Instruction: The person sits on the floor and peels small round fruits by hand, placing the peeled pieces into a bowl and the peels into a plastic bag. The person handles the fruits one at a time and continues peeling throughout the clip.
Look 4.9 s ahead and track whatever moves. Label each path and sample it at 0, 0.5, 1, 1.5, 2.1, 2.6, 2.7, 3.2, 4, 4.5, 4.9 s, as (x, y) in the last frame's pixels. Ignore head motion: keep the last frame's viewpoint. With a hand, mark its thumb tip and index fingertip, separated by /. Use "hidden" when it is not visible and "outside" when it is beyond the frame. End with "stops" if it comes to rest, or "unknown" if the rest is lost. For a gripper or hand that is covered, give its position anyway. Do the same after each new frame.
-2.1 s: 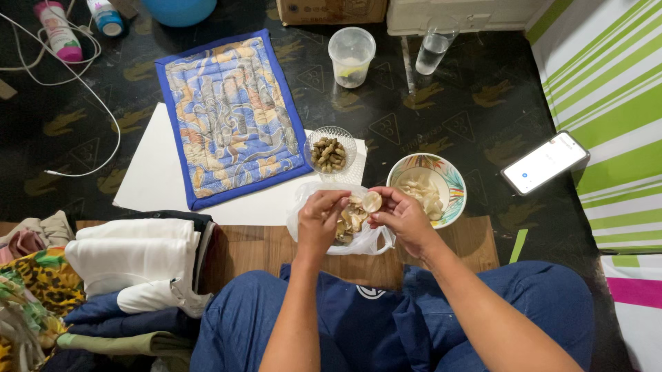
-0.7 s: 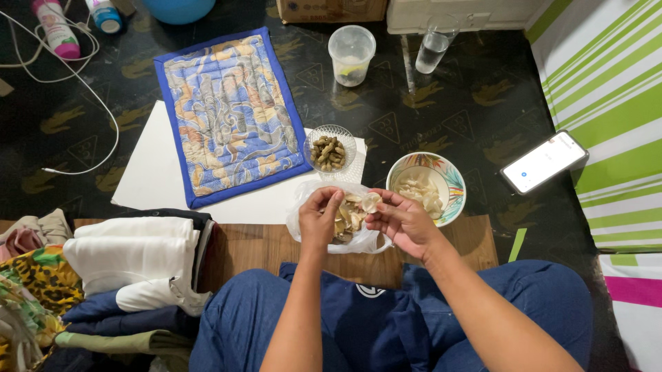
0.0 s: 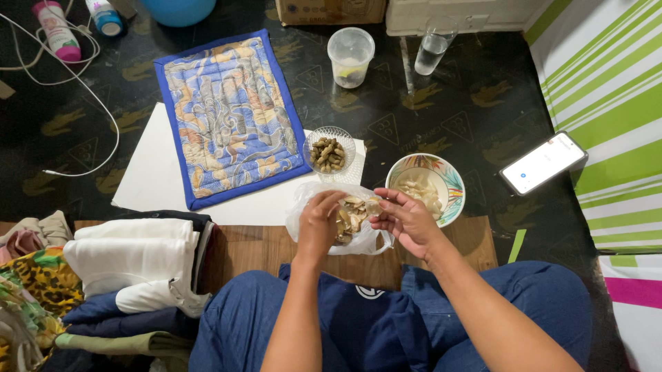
left hand: (336, 206)/(343, 195) (362, 211)/(360, 200) (359, 208)/(360, 203) (353, 202)/(352, 199) (349, 196)/(357, 195) (359, 203)/(358, 198) (360, 204)/(359, 199) (332, 201)/(325, 193) (354, 201)/(353, 198) (340, 200)/(338, 198) (332, 205)/(334, 200)
right hand: (385, 203)/(376, 194) (374, 206)/(366, 203) (371, 206)/(366, 206) (380, 201)/(371, 204) (378, 205)/(369, 201) (374, 208)/(366, 202) (373, 207)/(366, 203) (385, 205)/(374, 190) (368, 216)/(364, 195) (376, 210)/(370, 193) (379, 207)/(369, 200)

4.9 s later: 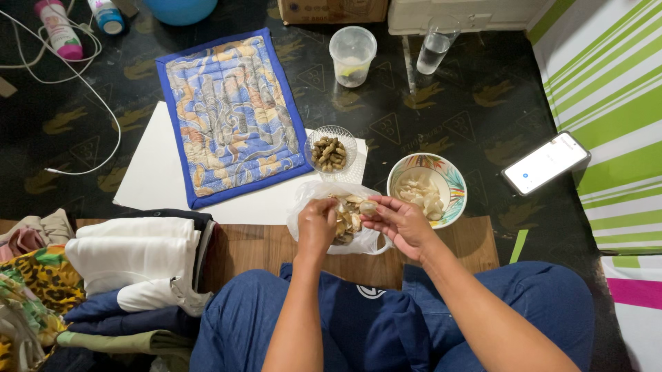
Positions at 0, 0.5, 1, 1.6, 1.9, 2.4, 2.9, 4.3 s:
left hand: (333, 205)/(334, 200) (341, 201)/(341, 197) (364, 209)/(360, 199) (362, 210)/(359, 202) (358, 208)/(358, 203) (356, 207)/(357, 201) (350, 208)/(353, 206) (348, 201)/(357, 201)
right hand: (380, 207)/(370, 200) (382, 200)/(377, 200) (379, 203)/(370, 196) (370, 219)/(362, 190) (371, 217)/(366, 192) (371, 218)/(363, 194) (371, 222)/(362, 198) (382, 200)/(371, 195)

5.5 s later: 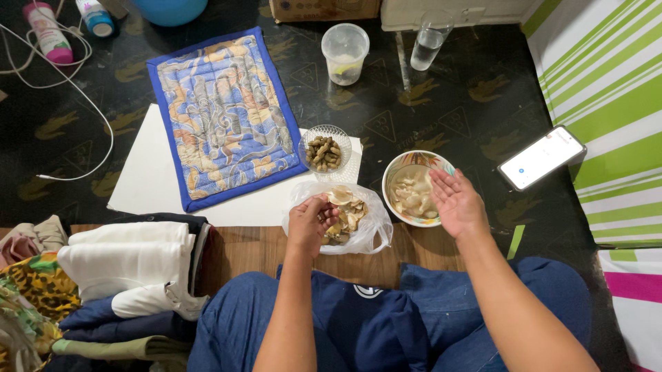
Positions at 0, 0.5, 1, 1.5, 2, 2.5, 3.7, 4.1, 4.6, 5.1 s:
pale partly peeled fruit: (337, 196) (353, 204) (355, 203) (358, 204) (359, 205) (356, 199) (354, 207) (355, 205) (396, 196) hidden
left hand: (323, 198)/(329, 197) (344, 203)/(350, 203) (355, 208)/(358, 209) (355, 211)/(359, 210) (359, 213)/(363, 210) (346, 205)/(352, 202) (347, 198)/(355, 202) (345, 195)/(348, 195) (335, 198)/(332, 189) (332, 204)/(326, 188)
right hand: (459, 172)/(438, 171) (365, 209)/(361, 195) (367, 203)/(362, 195) (372, 200)/(367, 194) (371, 203)/(367, 198) (385, 194)/(371, 191) (364, 214)/(362, 199) (379, 198)/(375, 191) (404, 193)/(397, 182) (469, 163)/(456, 175)

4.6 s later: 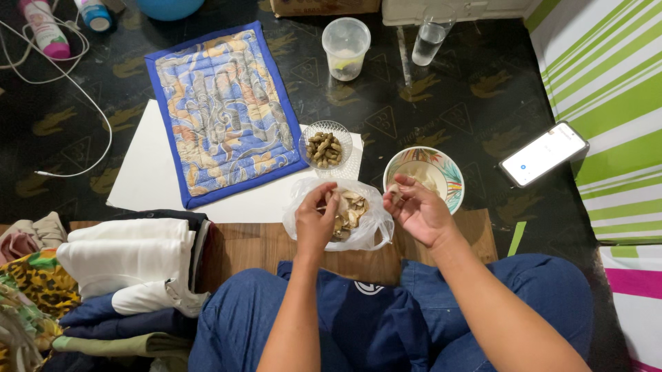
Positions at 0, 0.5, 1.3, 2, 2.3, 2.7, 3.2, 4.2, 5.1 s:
left hand: (336, 195)/(333, 186) (333, 201)/(327, 185) (327, 196)/(313, 173) (292, 197)/(268, 182) (307, 216)/(305, 205) (317, 232)/(322, 210) (333, 232)/(338, 220) (328, 203)/(327, 194) (338, 203)/(339, 195)
right hand: (405, 190)/(399, 179) (471, 160)/(458, 172) (480, 158)/(443, 157) (392, 214)/(370, 208) (366, 232)/(362, 214) (364, 237)/(361, 219) (361, 238)/(358, 221) (338, 225)/(340, 200) (344, 216)/(344, 197)

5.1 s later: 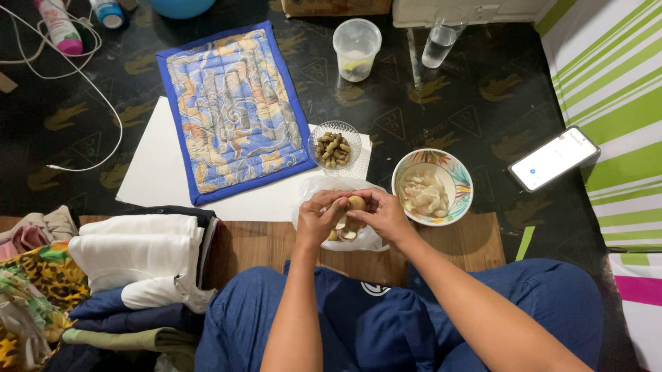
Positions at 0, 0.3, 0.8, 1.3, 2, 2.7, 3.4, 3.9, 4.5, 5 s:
round yellow-brown fruit: (356, 203) (355, 204) (381, 197) (374, 207) stops
left hand: (345, 201)/(347, 193) (337, 195)/(337, 193) (338, 203)/(330, 187) (332, 209)/(341, 201) (361, 216)/(364, 202) (361, 213)/(362, 199) (359, 213)/(359, 202) (349, 203)/(347, 202) (341, 209)/(344, 199) (355, 207)/(352, 201)
right hand: (351, 214)/(351, 195) (354, 217)/(350, 198) (380, 205)/(378, 188) (376, 212)/(374, 200) (369, 221)/(365, 205) (366, 217)/(366, 200) (361, 220)/(363, 199) (362, 222)/(362, 202) (371, 218)/(371, 201) (371, 217)/(372, 198)

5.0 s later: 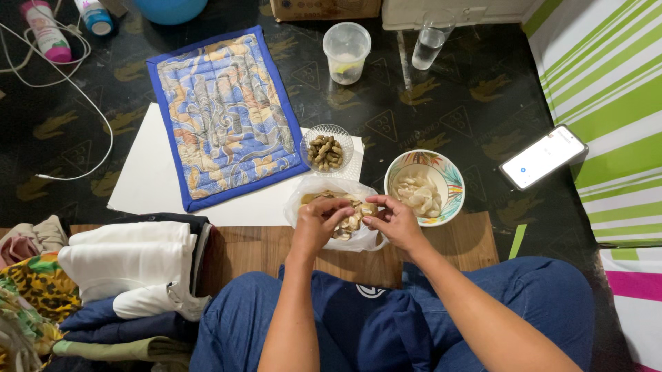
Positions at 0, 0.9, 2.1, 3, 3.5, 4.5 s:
left hand: (349, 211)/(346, 205) (334, 213)/(326, 213) (374, 223)/(365, 182) (369, 212)/(359, 186) stops
right hand: (365, 220)/(366, 201) (374, 219)/(372, 199) (372, 218)/(372, 207) (415, 182)/(417, 176) (424, 167)/(426, 165) (429, 173)/(422, 167)

